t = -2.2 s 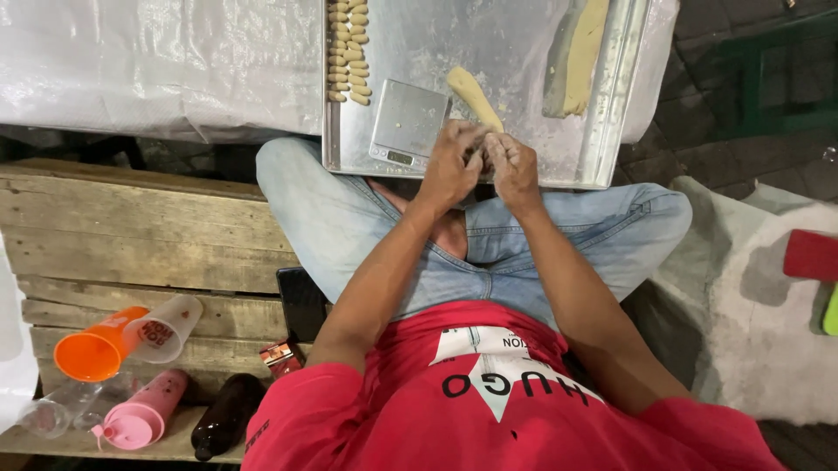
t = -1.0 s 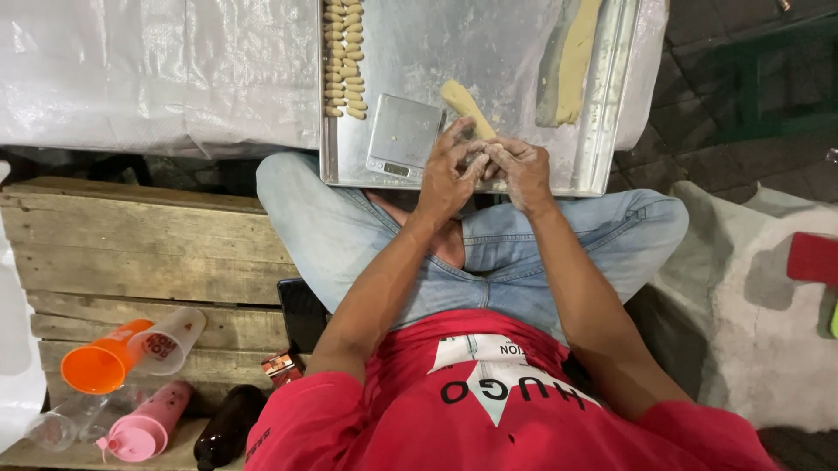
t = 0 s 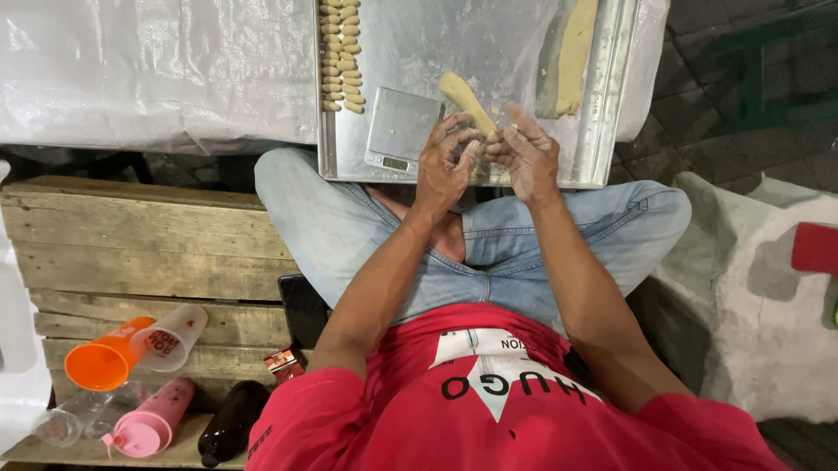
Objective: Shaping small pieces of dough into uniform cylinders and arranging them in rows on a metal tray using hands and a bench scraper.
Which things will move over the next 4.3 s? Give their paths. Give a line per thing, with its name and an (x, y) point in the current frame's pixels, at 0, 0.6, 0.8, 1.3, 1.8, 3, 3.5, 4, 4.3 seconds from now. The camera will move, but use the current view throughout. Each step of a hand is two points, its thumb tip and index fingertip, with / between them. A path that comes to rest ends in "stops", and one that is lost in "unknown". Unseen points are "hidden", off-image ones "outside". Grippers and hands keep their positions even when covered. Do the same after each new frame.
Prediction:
small dough piece: (495, 139) (501, 138) (518, 128) hidden hidden (509, 132) (524, 134) (520, 124) (505, 131)
right hand: (507, 130)/(507, 113) (514, 126)/(509, 111) (513, 127)/(516, 115) (518, 123)/(512, 114) (522, 123)/(519, 107) (523, 118)/(515, 118) (534, 115)/(526, 117) (517, 123)/(518, 109) (518, 122)/(521, 112)

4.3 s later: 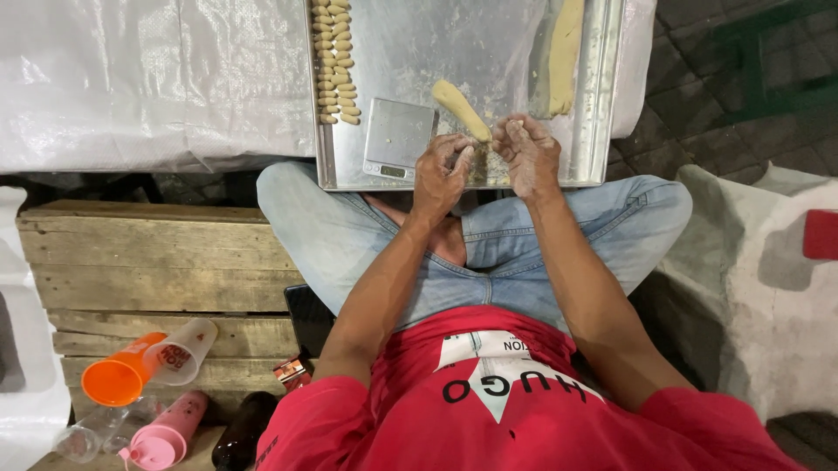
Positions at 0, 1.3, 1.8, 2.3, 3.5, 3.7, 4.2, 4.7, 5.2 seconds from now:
small dough piece: (499, 133) (474, 24) hidden hidden hidden hidden hidden hidden hidden
small metal scraper blade: (454, 158) (462, 152) (472, 153) (473, 161) (503, 143) (509, 132) (493, 133) (487, 127) (477, 131)
left hand: (470, 146)/(469, 140) (474, 145)/(478, 135) (481, 152)/(484, 140) (484, 157)/(485, 143) outside outside (484, 159)/(505, 125) (482, 158)/(495, 119) (471, 159)/(472, 116)
right hand: (511, 124)/(514, 114) (471, 29)/(475, 21) unknown

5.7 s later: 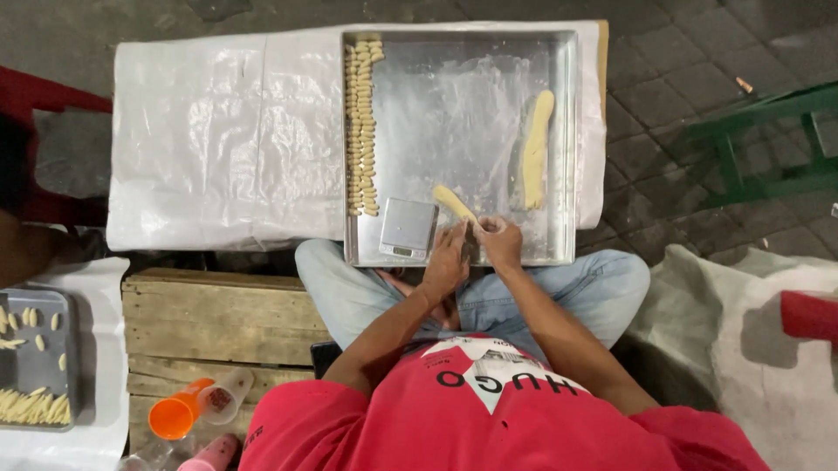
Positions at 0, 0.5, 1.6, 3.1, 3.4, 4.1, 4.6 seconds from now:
small dough piece: hidden hidden (419, 227) (400, 233) (426, 241) (450, 241) (452, 243)
small metal scraper blade: (467, 238) (468, 243) (491, 244) (469, 254) (459, 246) hidden hidden
left hand: (468, 257)/(464, 221) (465, 257)/(465, 223) (432, 229)/(424, 220) (405, 236)/(399, 229) (431, 238)/(427, 235) (449, 241)/(446, 234) (452, 242)/(449, 237)
right hand: (473, 227)/(479, 223) (483, 242)/(485, 232) (486, 231)/(490, 230) (454, 252)/(454, 243) (447, 246)/(446, 233) (453, 243)/(456, 237) (452, 243)/(454, 231)

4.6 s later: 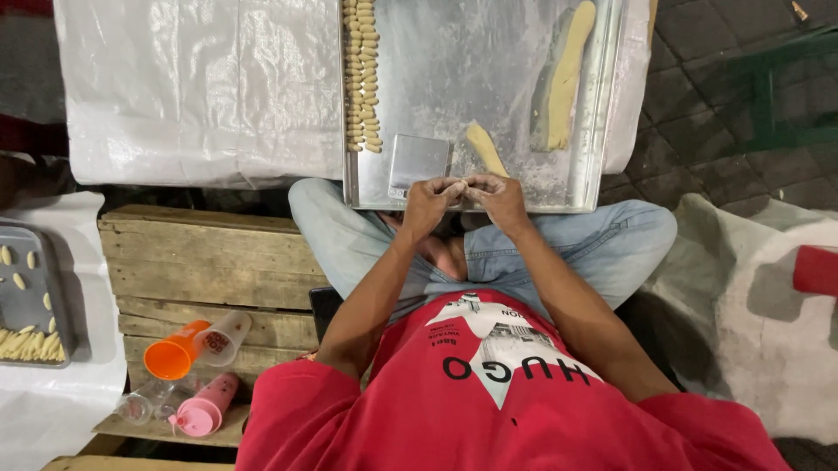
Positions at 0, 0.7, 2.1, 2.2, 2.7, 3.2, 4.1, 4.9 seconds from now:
small dough piece: (466, 187) (469, 185) (497, 173) (503, 165) (480, 178) stops
right hand: (466, 187)/(468, 174) (466, 192)/(470, 180) (495, 176)/(497, 169) (504, 171)/(506, 165) (484, 182)/(487, 173) (479, 182)/(481, 177) (477, 179)/(480, 172) (479, 178)/(481, 166)

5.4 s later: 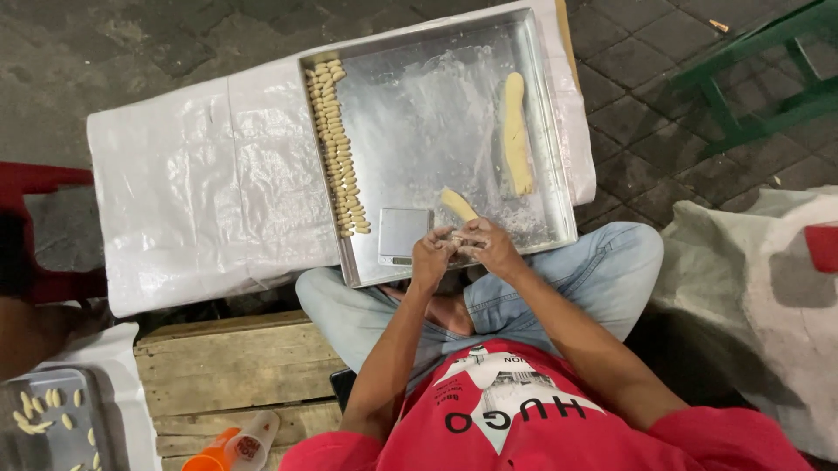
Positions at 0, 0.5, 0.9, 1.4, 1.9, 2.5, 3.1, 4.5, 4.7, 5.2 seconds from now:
small dough piece: (454, 239) (458, 238) (460, 240) (460, 238) (457, 238) (457, 242) (455, 241) (484, 221) (489, 220) (499, 218)
small metal scraper blade: hidden hidden hidden hidden hidden hidden (469, 250) (445, 252) (451, 269) (449, 262)
right hand: (460, 245)/(461, 226) (464, 235)/(459, 230) (461, 235)/(458, 232) (462, 235)/(463, 227) (465, 237)/(461, 229) (462, 241)/(462, 233) (457, 248)/(455, 237) (479, 221)/(476, 212) (497, 211)/(491, 209) (500, 207)/(500, 197)

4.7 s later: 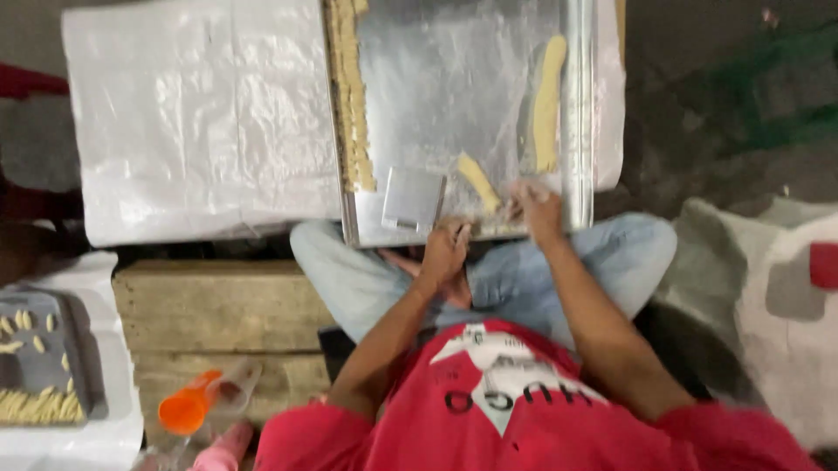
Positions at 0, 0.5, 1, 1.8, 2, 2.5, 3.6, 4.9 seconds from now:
small dough piece: (504, 189) (515, 188) hidden hidden hidden (533, 170) (522, 189) (522, 188)
right hand: (514, 180)/(507, 177) (519, 176)/(520, 166) (518, 179)/(517, 172) (530, 176)/(530, 170) (529, 177)/(529, 167) stops

